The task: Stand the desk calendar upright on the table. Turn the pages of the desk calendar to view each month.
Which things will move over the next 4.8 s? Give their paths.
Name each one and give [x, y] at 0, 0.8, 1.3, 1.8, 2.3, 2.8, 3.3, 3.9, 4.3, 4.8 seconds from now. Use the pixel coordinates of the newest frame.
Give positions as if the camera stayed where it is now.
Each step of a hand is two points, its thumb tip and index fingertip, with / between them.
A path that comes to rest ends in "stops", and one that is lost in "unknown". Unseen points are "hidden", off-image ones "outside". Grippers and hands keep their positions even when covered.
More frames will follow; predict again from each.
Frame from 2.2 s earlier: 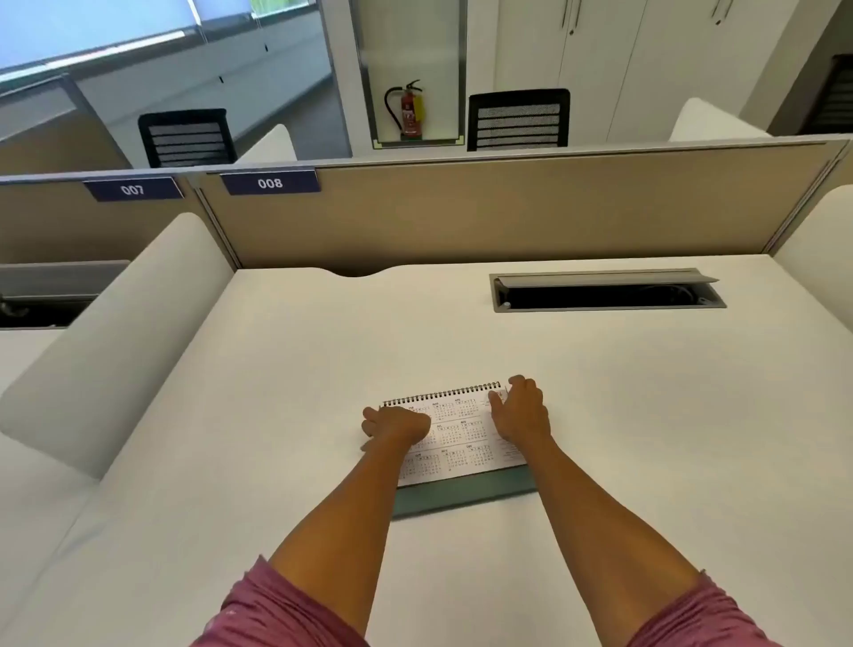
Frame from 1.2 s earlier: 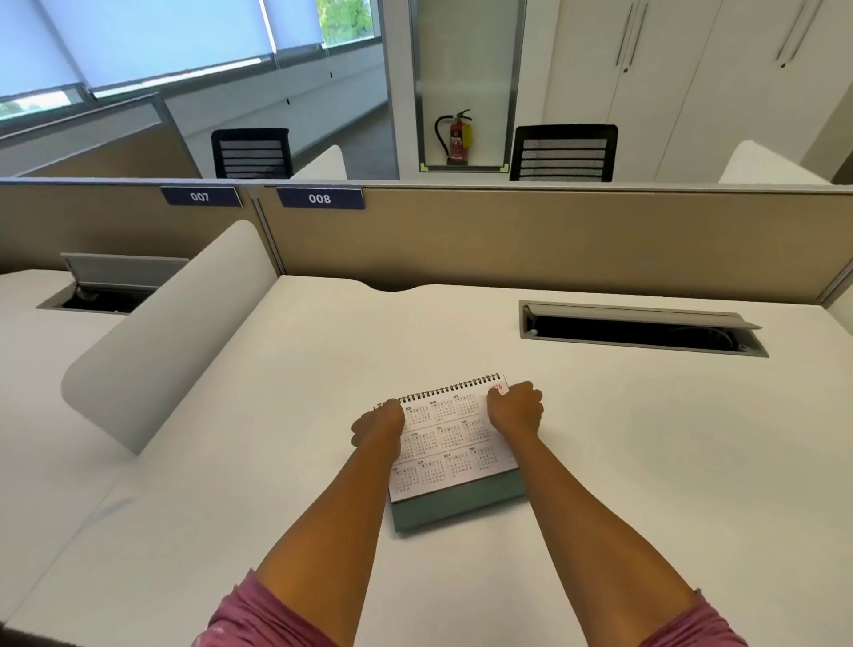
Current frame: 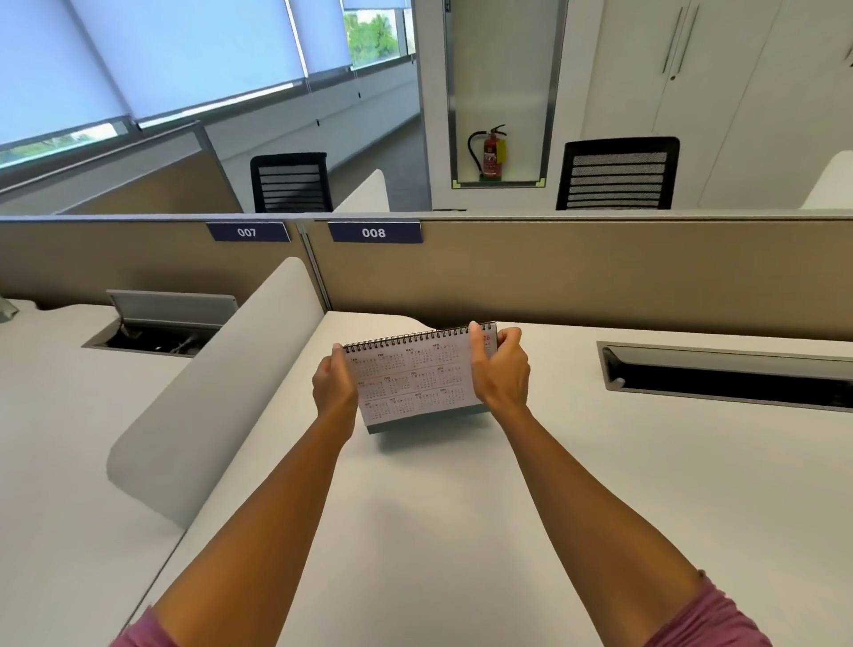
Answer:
spiral-bound desk calendar: [421, 378] [359, 343] [358, 345] [365, 347] [362, 347] [360, 348] [353, 344] [367, 346] stops
left hand: [334, 348]/[356, 361] [294, 317]/[305, 331] [297, 329]/[306, 340] [328, 404]/[314, 386] [335, 415]/[314, 392] [345, 420]/[321, 384] [338, 423]/[316, 389] stops
right hand: [474, 327]/[491, 343] [385, 310]/[413, 315] [396, 345]/[417, 328] [401, 386]/[425, 360] [411, 367]/[420, 366] [424, 336]/[397, 338] [419, 249]/[390, 259] [413, 363]/[431, 353] [404, 373]/[423, 361] [410, 367]/[420, 368]

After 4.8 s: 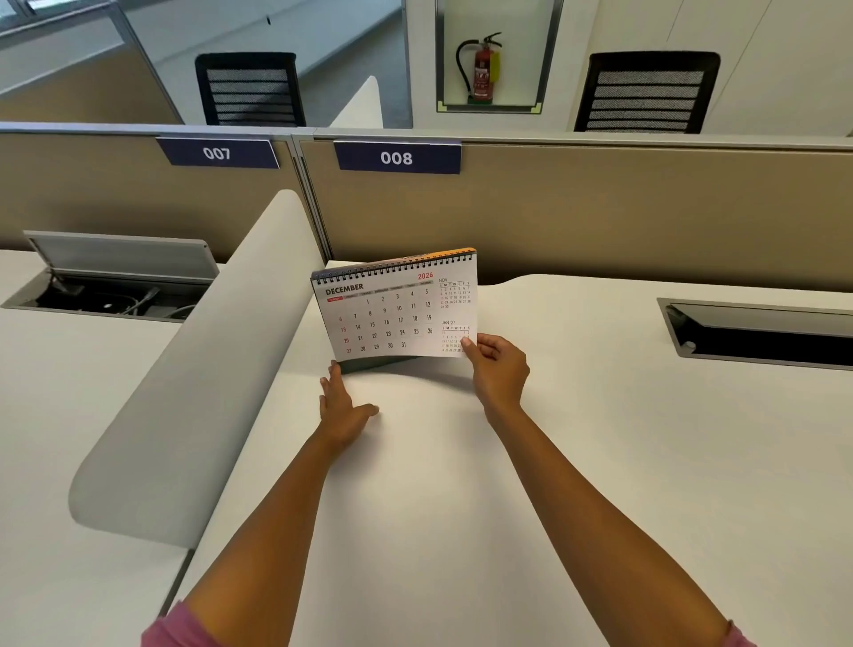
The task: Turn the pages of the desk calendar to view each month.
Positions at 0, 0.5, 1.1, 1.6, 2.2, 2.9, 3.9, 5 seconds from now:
right hand: [466, 340]/[475, 339] [468, 340]/[463, 342] [544, 275]/[457, 265] [518, 209]/[443, 214] [477, 309]/[478, 306] [455, 348]/[478, 326] [480, 340]/[486, 344] [541, 284]/[466, 291]

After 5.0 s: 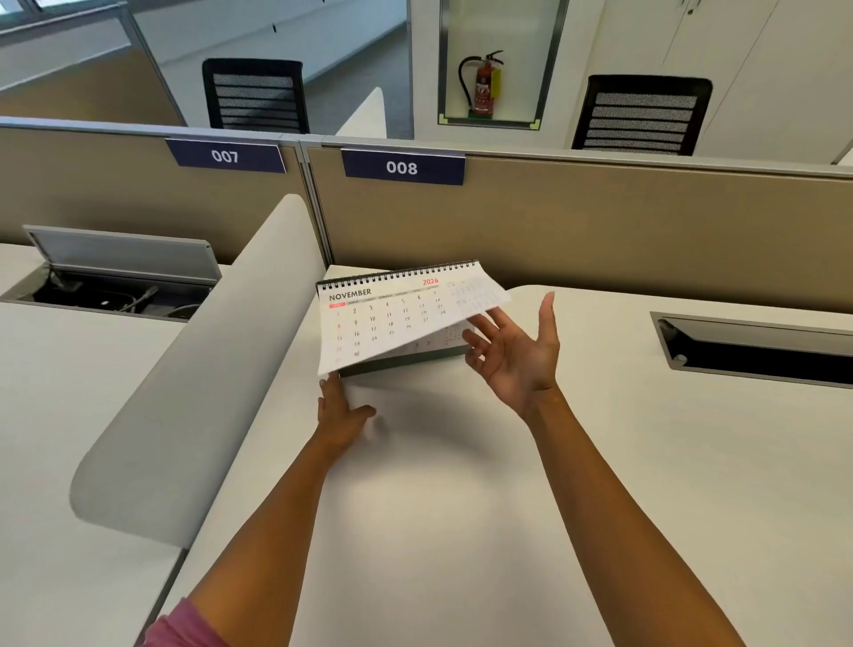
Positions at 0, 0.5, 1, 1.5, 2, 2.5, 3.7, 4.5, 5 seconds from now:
right hand: [541, 294]/[468, 298] [532, 215]/[465, 217] [501, 237]/[474, 236] [477, 331]/[485, 318] [456, 353]/[477, 332] [467, 356]/[478, 348] [550, 274]/[470, 261] [509, 248]/[466, 253] [475, 339]/[485, 319]

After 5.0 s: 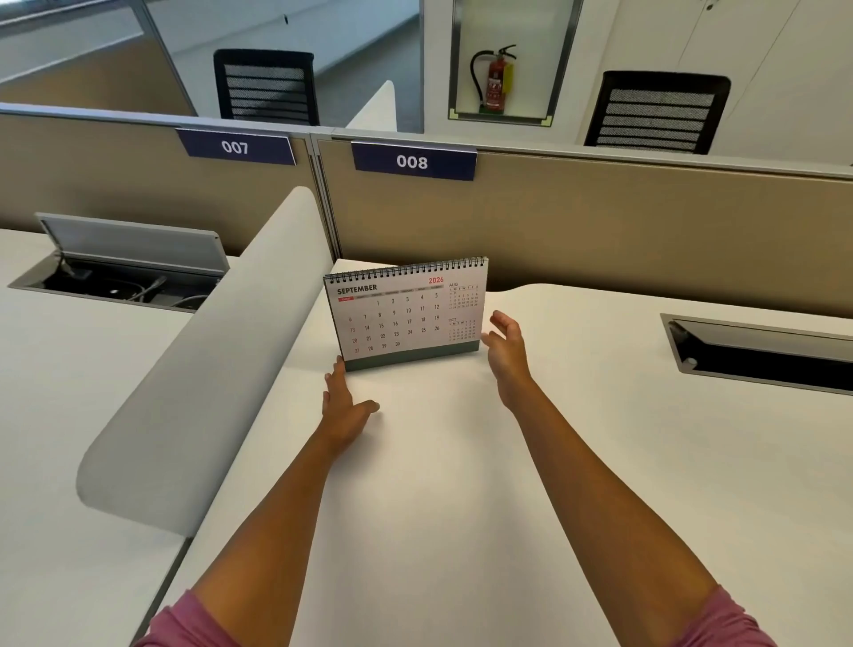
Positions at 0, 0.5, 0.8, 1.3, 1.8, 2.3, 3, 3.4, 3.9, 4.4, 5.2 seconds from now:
right hand: [482, 337]/[493, 317] [459, 348]/[484, 324] [468, 345]/[484, 333] [479, 342]/[479, 352] [487, 334]/[483, 342] [558, 288]/[495, 283] [539, 227]/[492, 223] [534, 249]/[496, 246] [485, 325]/[495, 312] [458, 347]/[481, 320] [474, 348]/[480, 348]

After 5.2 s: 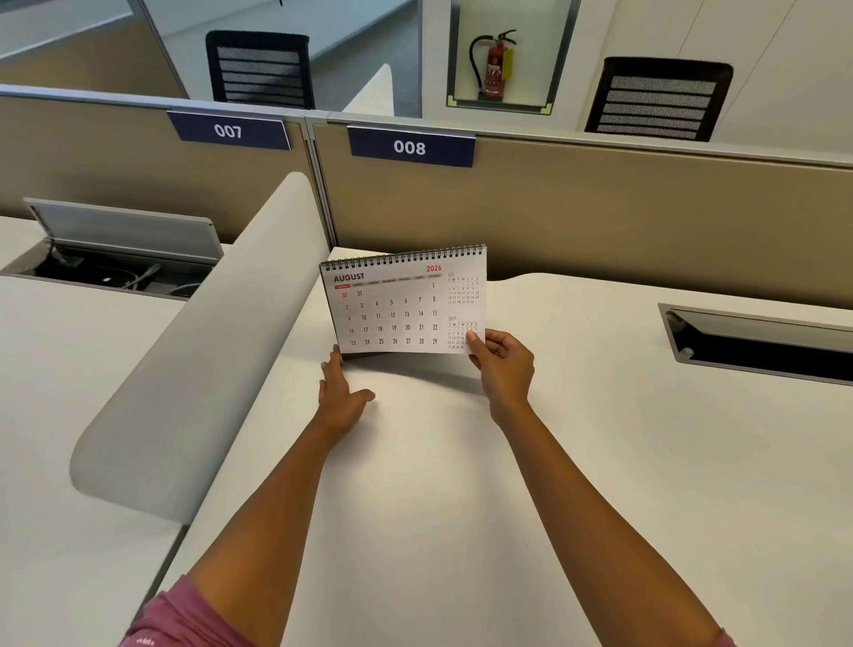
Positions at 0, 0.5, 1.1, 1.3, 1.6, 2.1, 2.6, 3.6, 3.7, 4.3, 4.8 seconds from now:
right hand: [471, 337]/[478, 337] [478, 336]/[478, 336] [489, 334]/[490, 338] [492, 334]/[491, 336] [493, 335]/[486, 335] [516, 322]/[480, 326] [534, 271]/[462, 270] [502, 238]/[470, 248] [502, 243]/[473, 248] [499, 223]/[491, 223] [494, 299]/[497, 290]

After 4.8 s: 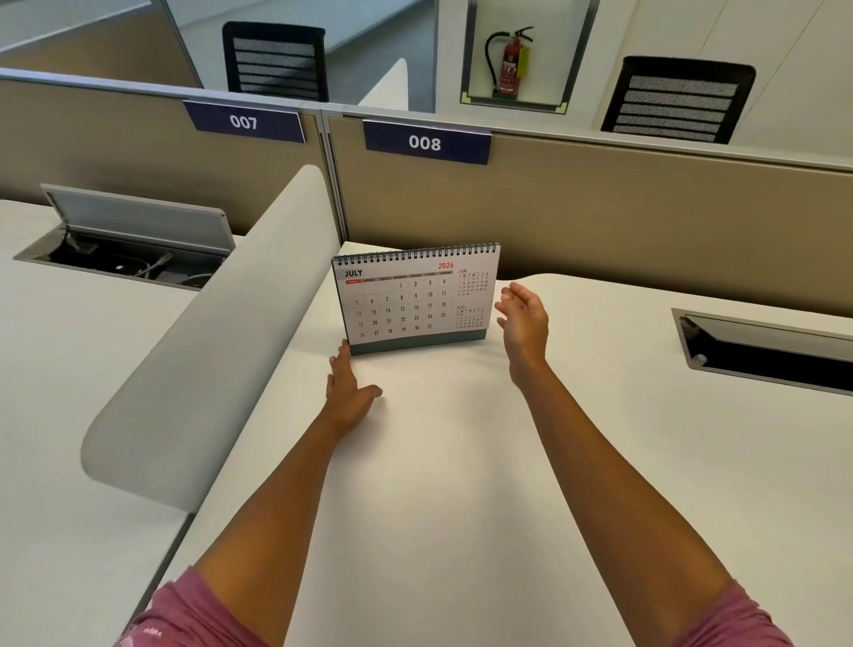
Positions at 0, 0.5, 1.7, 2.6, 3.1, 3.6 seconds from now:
right hand: [506, 298]/[509, 290] [476, 331]/[491, 313] [547, 310]/[488, 308] [520, 204]/[469, 203] [448, 264]/[455, 245] [467, 291]/[485, 260]

